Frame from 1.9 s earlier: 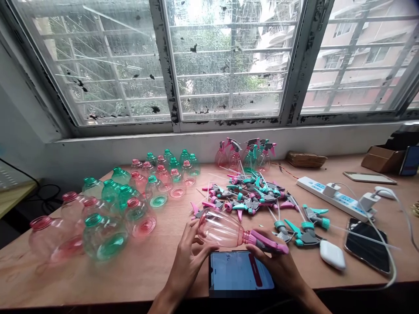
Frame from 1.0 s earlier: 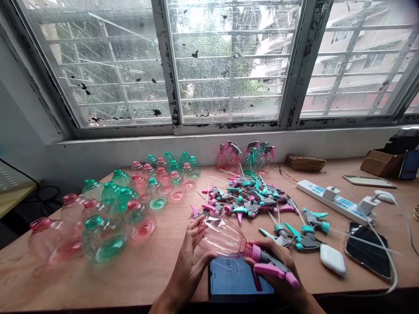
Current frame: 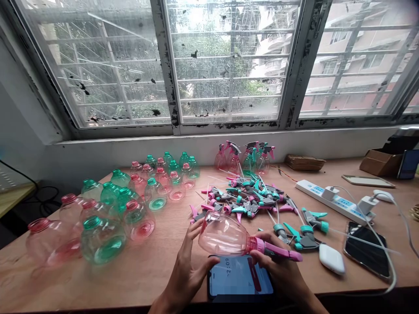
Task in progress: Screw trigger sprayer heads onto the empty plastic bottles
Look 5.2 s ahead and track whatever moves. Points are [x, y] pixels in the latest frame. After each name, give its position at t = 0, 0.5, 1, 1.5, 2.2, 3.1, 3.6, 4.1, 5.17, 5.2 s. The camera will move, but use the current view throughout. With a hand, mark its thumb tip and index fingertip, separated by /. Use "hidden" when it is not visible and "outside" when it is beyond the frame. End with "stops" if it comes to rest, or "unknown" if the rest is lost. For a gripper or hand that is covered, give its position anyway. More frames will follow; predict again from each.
clear pink plastic bottle: [224, 236] [223, 238] [223, 247] [229, 252] [230, 250] stops
pink and grey trigger sprayer head: [274, 250] [272, 250] [273, 251] [278, 245] stops
left hand: [213, 253]/[206, 227] [215, 254]/[206, 230] [214, 264]/[202, 220] [226, 279]/[201, 219] [222, 273]/[206, 223] [220, 268]/[208, 224] [219, 263]/[206, 221] [220, 264]/[205, 221] [223, 274]/[207, 222] [225, 278]/[206, 222]
right hand: [250, 250]/[252, 245] [250, 250]/[252, 248] [253, 249]/[256, 255] [259, 246]/[257, 246] [257, 244]/[260, 265] [258, 242]/[260, 262] [256, 245]/[260, 261] [256, 244]/[261, 263] [259, 243]/[265, 269] [258, 244]/[265, 270]

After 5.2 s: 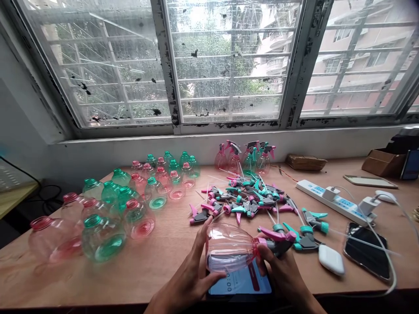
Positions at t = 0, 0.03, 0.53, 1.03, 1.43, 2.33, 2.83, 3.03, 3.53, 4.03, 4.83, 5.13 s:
left hand: [222, 273]/[205, 222] [223, 277]/[204, 221] [224, 276]/[202, 219] [224, 276]/[203, 220] [219, 263]/[202, 220] [219, 264]/[205, 221] [219, 266]/[206, 221] [223, 271]/[206, 220] [222, 273]/[201, 218] [223, 273]/[200, 218] [221, 268]/[203, 219] [218, 263]/[208, 222]
right hand: [257, 243]/[263, 269] [257, 243]/[264, 270] [257, 243]/[263, 268] [255, 244]/[261, 265] [254, 244]/[265, 270] [257, 244]/[259, 268] [258, 243]/[253, 249] [256, 245]/[259, 267] [256, 244]/[259, 268] [254, 245]/[255, 267] [255, 243]/[255, 263] [256, 243]/[253, 244]

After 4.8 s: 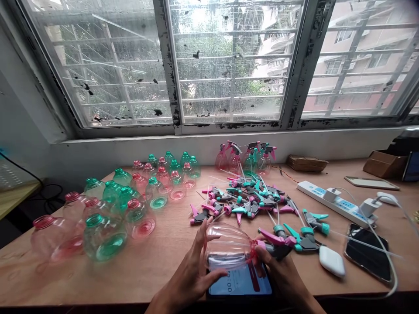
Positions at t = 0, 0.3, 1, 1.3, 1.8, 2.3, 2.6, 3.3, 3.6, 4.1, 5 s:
right hand: [255, 244]/[256, 264] [256, 244]/[253, 245] [257, 244]/[258, 266] [257, 245]/[259, 267] [255, 246]/[258, 267] [254, 246]/[257, 265] [255, 245]/[258, 264] [254, 247]/[257, 266] [254, 248]/[257, 263] [253, 248]/[257, 266] [253, 248]/[257, 268]

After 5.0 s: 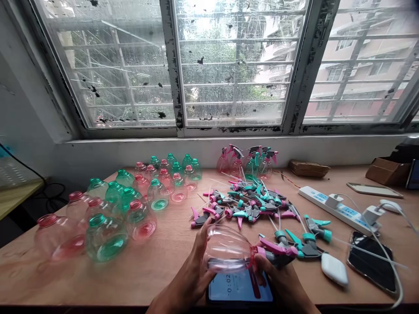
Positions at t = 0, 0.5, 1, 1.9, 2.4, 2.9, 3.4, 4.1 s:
pink and grey trigger sprayer head: [277, 256] [277, 255] [278, 257] [277, 255] [278, 252] [279, 252] [280, 259] [281, 265]
left hand: [219, 267]/[206, 223] [219, 267]/[202, 222] [225, 278]/[205, 222] [223, 271]/[206, 222] [221, 271]/[207, 222] [217, 265]/[210, 225] [219, 269]/[205, 224] [217, 265]/[209, 225]
right hand: [255, 253]/[259, 273] [255, 253]/[259, 273] [255, 253]/[260, 275] [255, 252]/[258, 272] [257, 251]/[255, 262] [261, 251]/[256, 261] [258, 257]/[262, 279] [255, 259]/[259, 276]

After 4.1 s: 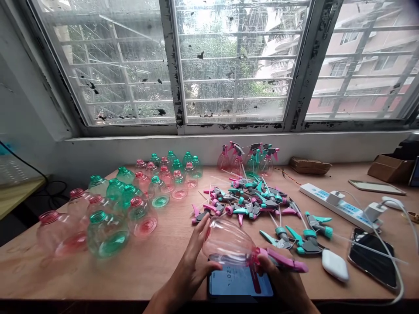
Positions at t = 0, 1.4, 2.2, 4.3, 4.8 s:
clear pink plastic bottle: [228, 243] [211, 222] [218, 169] [209, 160] [209, 160]
pink and grey trigger sprayer head: [282, 261] [258, 226] [218, 156] [209, 147] [209, 147]
clear pink plastic bottle: [142, 218] [142, 218] [142, 218] [182, 227] [183, 226]
left hand: [218, 261]/[210, 222] [193, 243]/[190, 212] [208, 247]/[199, 217] [191, 228]/[181, 207] [192, 230]/[180, 208]
right hand: [256, 255]/[259, 272] [239, 220]/[240, 220] [219, 159]/[220, 155] unknown

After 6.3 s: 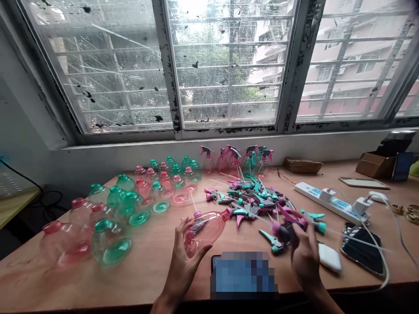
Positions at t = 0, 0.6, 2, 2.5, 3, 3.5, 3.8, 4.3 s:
clear pink plastic bottle: [206, 230] [224, 248] [228, 241] [228, 243] [229, 242] [229, 244] [230, 247] [233, 249]
pink and grey trigger sprayer head: [291, 227] [271, 242] [275, 252] [276, 253] [275, 254] [276, 256] [279, 257] [283, 252]
left hand: [206, 239]/[190, 217] [222, 266]/[208, 223] [224, 261]/[212, 223] [223, 266]/[206, 220] [224, 270]/[208, 221] [223, 268]/[204, 219] [223, 271]/[212, 224] [225, 275]/[213, 225]
right hand: [294, 221]/[290, 208] [266, 238]/[266, 218] [254, 257]/[253, 240] [256, 252]/[254, 243] [256, 252]/[258, 248] [257, 253]/[260, 252] [256, 260]/[260, 251] [263, 250]/[264, 251]

